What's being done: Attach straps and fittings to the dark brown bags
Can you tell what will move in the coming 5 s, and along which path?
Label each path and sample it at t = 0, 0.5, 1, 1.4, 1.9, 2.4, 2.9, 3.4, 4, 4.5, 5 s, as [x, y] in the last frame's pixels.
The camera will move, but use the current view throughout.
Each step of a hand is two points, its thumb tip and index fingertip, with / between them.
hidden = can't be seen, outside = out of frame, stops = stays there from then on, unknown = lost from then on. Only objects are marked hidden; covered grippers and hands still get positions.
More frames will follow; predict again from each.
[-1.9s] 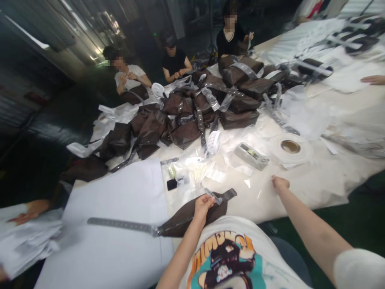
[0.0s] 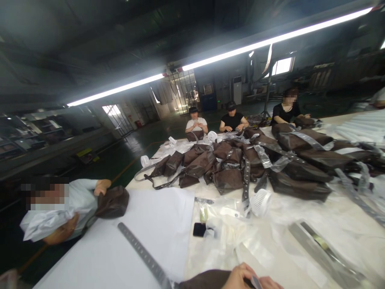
dark brown bag with eyelet strap: [208, 282] [221, 280] [222, 275] outside outside [241, 283] [235, 281] outside [229, 286] [230, 283] [228, 282]
small clear plastic wrap: [247, 261] [262, 274] [263, 277] [283, 279] [283, 279] [283, 279] hidden hidden hidden hidden hidden
small clear plastic wrap: hidden hidden hidden hidden hidden [301, 263] [269, 255] [245, 259] [258, 262] [264, 264] [262, 262]
left hand: outside/[261, 287] [269, 281]/outside [272, 287]/[274, 286] [243, 269]/[241, 263] [247, 273]/[248, 267] [255, 261]/[256, 264] [260, 245]/[262, 251] [245, 258]/[240, 240] [262, 275]/[261, 279] [278, 286]/[273, 282] [272, 279]/[274, 277]

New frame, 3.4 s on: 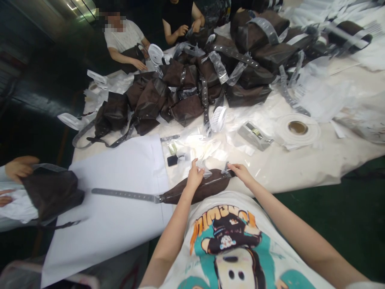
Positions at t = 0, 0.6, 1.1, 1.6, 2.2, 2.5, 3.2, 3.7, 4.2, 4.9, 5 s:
dark brown bag with eyelet strap: [200, 188] [193, 190] [193, 189] [191, 189] [192, 189] [192, 188] [192, 189] [197, 189] [199, 188] [194, 192] [193, 193]
small clear plastic wrap: [203, 169] [211, 167] [215, 166] [214, 165] [213, 162] [213, 163] [214, 166] [210, 166] [202, 164] [209, 171] [204, 173]
left hand: [203, 169]/[198, 159] [214, 172]/[214, 175] [223, 174]/[221, 172] [220, 172]/[221, 170] [223, 170]/[219, 172] [223, 171]/[219, 173] [221, 172]/[218, 174] [216, 172]/[215, 168] [202, 166]/[200, 159] [205, 172]/[207, 170] [202, 171]/[203, 170]
right hand: [227, 165]/[228, 170] [221, 171]/[223, 171] [224, 172]/[225, 171] [224, 172]/[224, 171] [224, 172]/[222, 172] [223, 170]/[221, 173] [222, 172]/[219, 173] [220, 171]/[220, 175] [244, 172]/[241, 176] [221, 175]/[217, 170] [218, 186]/[214, 182]

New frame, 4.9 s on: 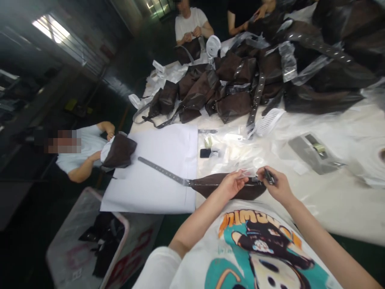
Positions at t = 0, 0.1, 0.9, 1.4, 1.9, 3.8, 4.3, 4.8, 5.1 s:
dark brown bag with eyelet strap: [224, 186] [222, 187] [227, 186] [227, 186] [228, 186] hidden [213, 189] [221, 186] [221, 186]
small clear plastic wrap: [245, 172] [240, 171] [225, 169] [225, 169] [224, 168] [219, 166] [219, 169] [232, 167] [232, 167]
left hand: [241, 171]/[243, 170] [237, 169]/[239, 169] [233, 170]/[229, 168] [230, 167]/[227, 166] [230, 168]/[226, 166] [226, 164]/[225, 163] [225, 163]/[226, 162] [228, 160]/[229, 161] [229, 160]/[230, 160]
right hand: [261, 179]/[258, 173] [254, 189]/[250, 184] [249, 181]/[251, 182] [242, 173]/[247, 177] [246, 171]/[252, 177] unknown

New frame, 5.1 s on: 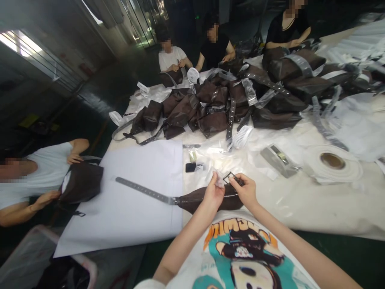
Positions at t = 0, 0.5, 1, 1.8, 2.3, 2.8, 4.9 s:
small clear plastic wrap: [218, 179] [218, 176] [215, 176] [217, 176] [223, 175] [228, 174] hidden
left hand: [215, 173]/[216, 173] [215, 172]/[216, 171] [220, 174]/[216, 172] [222, 173]/[217, 173] [225, 174]/[221, 169] [235, 179]/[233, 177] unknown
right hand: [230, 178]/[233, 183] [229, 179]/[231, 183] [233, 177]/[235, 182] [229, 178]/[231, 183] [234, 180]/[231, 174] [236, 180]/[239, 175] [221, 201]/[221, 200]

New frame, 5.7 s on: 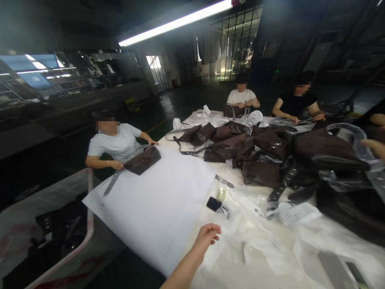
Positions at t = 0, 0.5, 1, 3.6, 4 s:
dark brown bag with eyelet strap: [309, 195] [341, 158] stops
dark brown bag with eyelet strap: [261, 173] [258, 169] [229, 204] [197, 188] [197, 268]
left hand: [217, 231]/[219, 229] [221, 226]/[221, 229] [222, 186]/[225, 182] [200, 186]/[202, 181] unknown

